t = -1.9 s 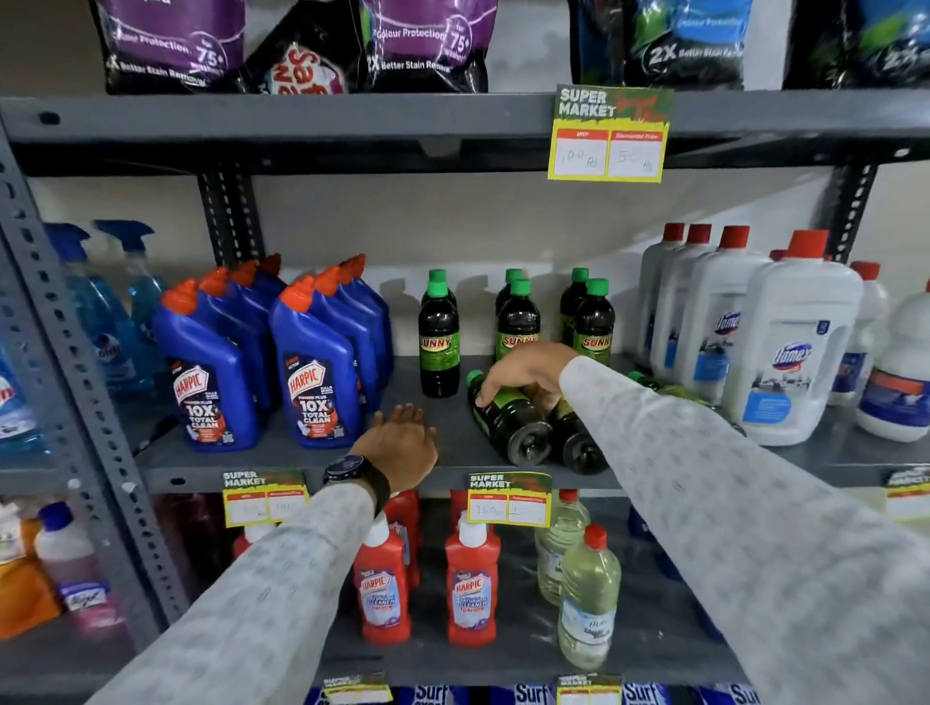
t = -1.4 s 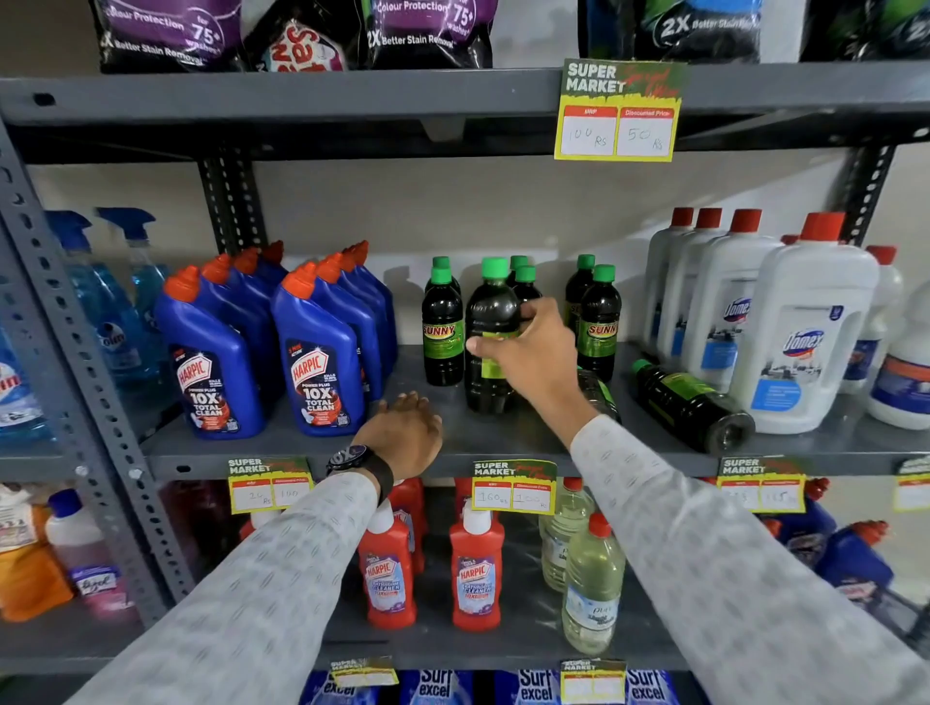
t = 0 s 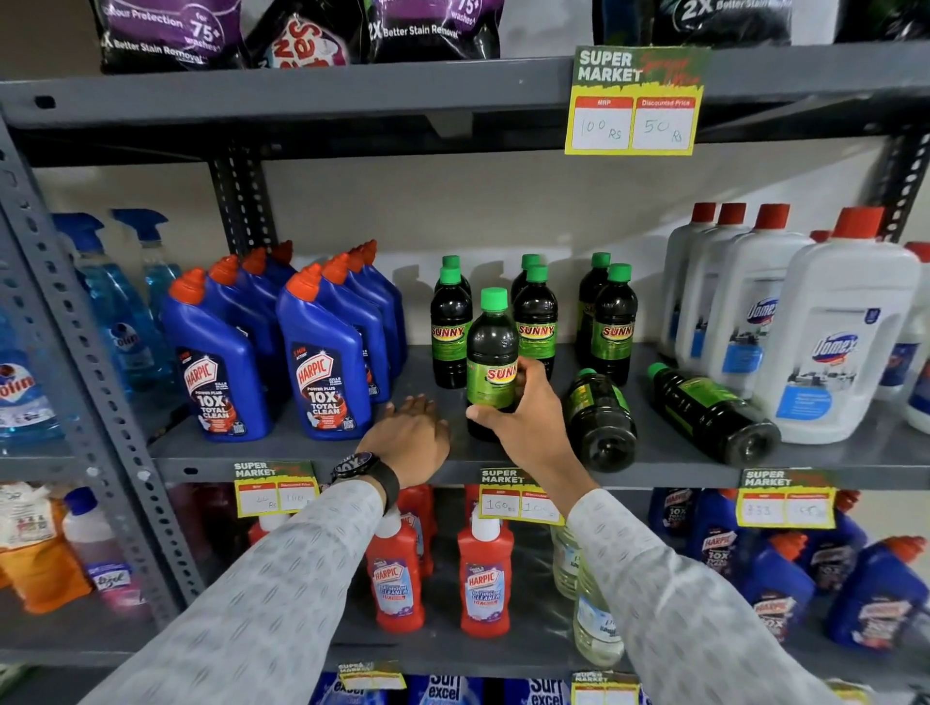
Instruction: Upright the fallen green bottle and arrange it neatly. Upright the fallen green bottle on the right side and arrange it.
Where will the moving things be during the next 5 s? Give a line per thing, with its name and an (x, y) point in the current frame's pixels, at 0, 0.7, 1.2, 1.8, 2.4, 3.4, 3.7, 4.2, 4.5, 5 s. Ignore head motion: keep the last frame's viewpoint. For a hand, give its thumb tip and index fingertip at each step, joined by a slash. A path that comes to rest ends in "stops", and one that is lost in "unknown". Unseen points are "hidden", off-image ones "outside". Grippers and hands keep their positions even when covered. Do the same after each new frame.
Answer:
dark Sunny bottle with green cap: (599, 419) (599, 419) (603, 425) (615, 334) (602, 372) (592, 369) stops
right hand: (469, 413)/(506, 364) (455, 411)/(508, 361) (573, 393)/(612, 390) (588, 333)/(620, 340) (576, 393)/(608, 365) (568, 412)/(603, 365) (565, 416)/(605, 373) (564, 414)/(611, 379) (569, 402)/(613, 372) (679, 413)/(715, 397)

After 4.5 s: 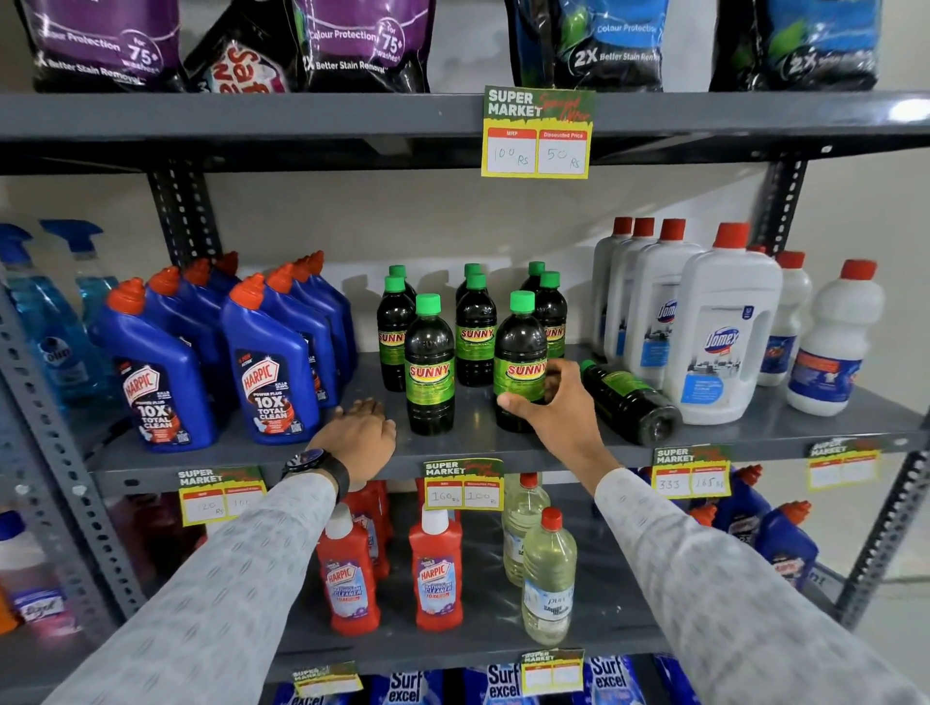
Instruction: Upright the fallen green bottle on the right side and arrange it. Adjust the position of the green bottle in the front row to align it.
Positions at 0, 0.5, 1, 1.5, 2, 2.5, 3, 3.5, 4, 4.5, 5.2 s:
dark Sunny bottle with green cap: (429, 368) (429, 368) (429, 368) (429, 368) (429, 368) (429, 368) (429, 368) (430, 368) (420, 368) (386, 370) (385, 372)
dark Sunny bottle with green cap: (520, 365) (519, 365) (519, 365) (519, 365) (519, 365) (519, 365) (519, 365) (519, 365) (512, 365) (485, 368) (485, 370)
dark Sunny bottle with green cap: (629, 403) (628, 405) (610, 324) (601, 365) stops
left hand: (387, 420)/(378, 402) (386, 422)/(380, 407) (387, 421)/(378, 404) (386, 421)/(378, 403) (387, 420)/(379, 402) (388, 420)/(378, 403) (387, 420)/(378, 401) (440, 432)/(407, 372) (435, 421)/(409, 378) (400, 425)/(380, 383) (379, 441)/(360, 434)
right hand: (502, 396)/(542, 368) (599, 402)/(631, 387) (587, 338)/(616, 335) (573, 387)/(624, 370) (565, 410)/(610, 373) (566, 410)/(613, 375) (564, 411)/(618, 376) (534, 398)/(559, 374) (503, 415)/(533, 385) (480, 418)/(506, 386) (589, 403)/(608, 387)

